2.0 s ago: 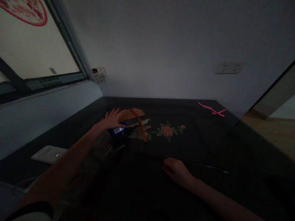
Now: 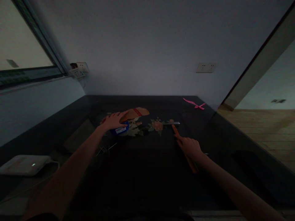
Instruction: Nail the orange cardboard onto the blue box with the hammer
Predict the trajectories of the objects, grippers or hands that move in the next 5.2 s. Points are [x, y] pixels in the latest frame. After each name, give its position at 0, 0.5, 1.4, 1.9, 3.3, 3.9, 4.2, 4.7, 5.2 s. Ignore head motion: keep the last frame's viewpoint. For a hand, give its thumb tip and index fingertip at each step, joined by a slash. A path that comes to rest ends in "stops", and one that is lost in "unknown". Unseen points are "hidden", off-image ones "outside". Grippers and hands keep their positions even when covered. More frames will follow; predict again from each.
wooden-handled hammer: [182, 144] [189, 152] [189, 151] [188, 151] [189, 152] [189, 152] [190, 154] stops
orange cardboard: [125, 116] [157, 127] [156, 130] [156, 130] [156, 130] [157, 131] [165, 134] [167, 134] [164, 135]
blue box: [120, 130] [146, 140] [145, 142] [145, 142] [145, 142] [147, 143] [154, 147] [156, 146] [152, 147]
left hand: [127, 125]/[127, 111] [151, 140]/[156, 122] [111, 135]/[112, 130] [117, 160]/[125, 148] [155, 156]/[164, 150] [150, 141]/[152, 123] [158, 146]/[160, 126] [158, 145]/[157, 123] [152, 159]/[151, 158]
right hand: [177, 142]/[178, 137] [183, 145]/[181, 140] [183, 145]/[183, 144] [184, 144]/[183, 144] [183, 145]/[182, 143] [184, 147]/[183, 145] [184, 148]/[184, 148] [184, 149]/[186, 151] [185, 149]/[187, 151]

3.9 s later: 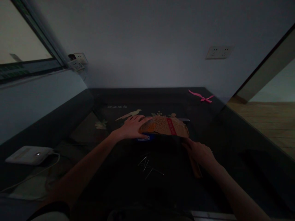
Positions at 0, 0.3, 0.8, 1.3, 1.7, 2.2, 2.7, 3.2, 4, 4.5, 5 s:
wooden-handled hammer: [190, 149] [191, 152] [190, 152] [191, 153] [191, 152] [192, 154] [192, 154] [193, 155] [200, 143] hidden hidden
orange cardboard: [157, 126] [164, 129] [166, 130] [162, 130] stops
blue box: [144, 138] [151, 143] [153, 142] [150, 143] stops
left hand: [147, 137]/[150, 118] [155, 142]/[158, 121] [154, 142]/[155, 118] [149, 155]/[148, 154] [150, 153]/[151, 154] [154, 155]/[158, 152] [141, 121]/[141, 119] [140, 120]/[139, 118] [141, 123]/[142, 122] stops
right hand: [184, 144]/[183, 141] [185, 145]/[184, 145] [185, 145]/[187, 148] [185, 146]/[188, 148] [185, 146]/[188, 148] [184, 148]/[187, 150] [184, 147]/[188, 150] [184, 147]/[188, 150] [197, 148]/[195, 144] unknown

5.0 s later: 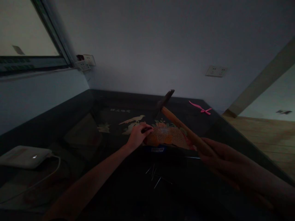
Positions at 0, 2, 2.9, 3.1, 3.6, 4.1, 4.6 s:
wooden-handled hammer: hidden [179, 132] [178, 140] [178, 137] [176, 140] [179, 139] [177, 143]

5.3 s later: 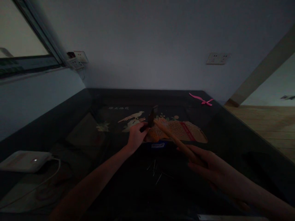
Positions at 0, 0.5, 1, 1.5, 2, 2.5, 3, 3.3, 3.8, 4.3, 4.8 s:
wooden-handled hammer: [177, 141] [178, 136] [177, 138] [177, 139] [187, 137] [217, 154] [206, 158] [202, 159] [201, 159] stops
small steel nail: [168, 175] [168, 175] [168, 175] [168, 175] [168, 175] [168, 175] [168, 175] [168, 175] [171, 174] [165, 159] [157, 142]
left hand: [149, 127]/[150, 126] [150, 127]/[151, 126] [149, 127]/[150, 126] [150, 126]/[150, 126] [151, 126]/[152, 125] [146, 134]/[149, 128] [147, 170]/[150, 168] [156, 176]/[157, 176] [163, 172]/[164, 172] [158, 157]/[159, 157] [152, 149]/[152, 142]
right hand: [190, 163]/[179, 149] [190, 161]/[179, 147] [188, 162]/[180, 147] [191, 163]/[180, 148] [199, 168]/[189, 151] [221, 188]/[213, 171] [210, 191]/[201, 173] [207, 190]/[196, 173] [206, 190]/[196, 173] [205, 189]/[198, 173] [204, 188]/[198, 173]

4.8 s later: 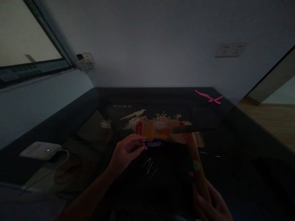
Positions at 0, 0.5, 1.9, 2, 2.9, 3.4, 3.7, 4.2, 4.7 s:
wooden-handled hammer: [195, 160] [194, 160] [179, 137] [175, 136] [173, 134] [173, 139] [173, 136] [173, 139] [174, 135]
small steel nail: [147, 141] [150, 121] [149, 124] stops
left hand: [143, 147]/[144, 140] [149, 121]/[149, 120] [149, 124]/[149, 124] stops
right hand: [195, 191]/[193, 176] [194, 191]/[193, 174] [185, 162]/[181, 145] [183, 162]/[178, 147] [181, 161]/[176, 153] [183, 164]/[175, 150] [183, 163]/[175, 150] [183, 164]/[174, 151] [182, 162]/[175, 148]

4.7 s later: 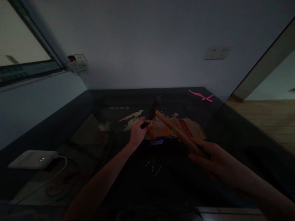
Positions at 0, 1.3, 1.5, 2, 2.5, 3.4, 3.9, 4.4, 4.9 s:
wooden-handled hammer: [177, 131] [177, 136] [177, 133] [177, 136] [178, 134] [184, 134] [194, 141] [201, 146] [207, 144]
left hand: [151, 125]/[151, 124] [151, 125]/[151, 124] [151, 125]/[151, 124] [150, 125]/[151, 124] [151, 125]/[151, 124] [151, 124]/[151, 124] [151, 124]/[151, 123] [145, 148]/[146, 149] [157, 173]/[155, 171]
right hand: [188, 154]/[179, 143] [188, 159]/[178, 145] [188, 157]/[179, 144] [188, 159]/[178, 144] [189, 156]/[179, 143] [189, 156]/[184, 143] [196, 166]/[192, 152] [201, 169]/[197, 158] [204, 168]/[201, 156]

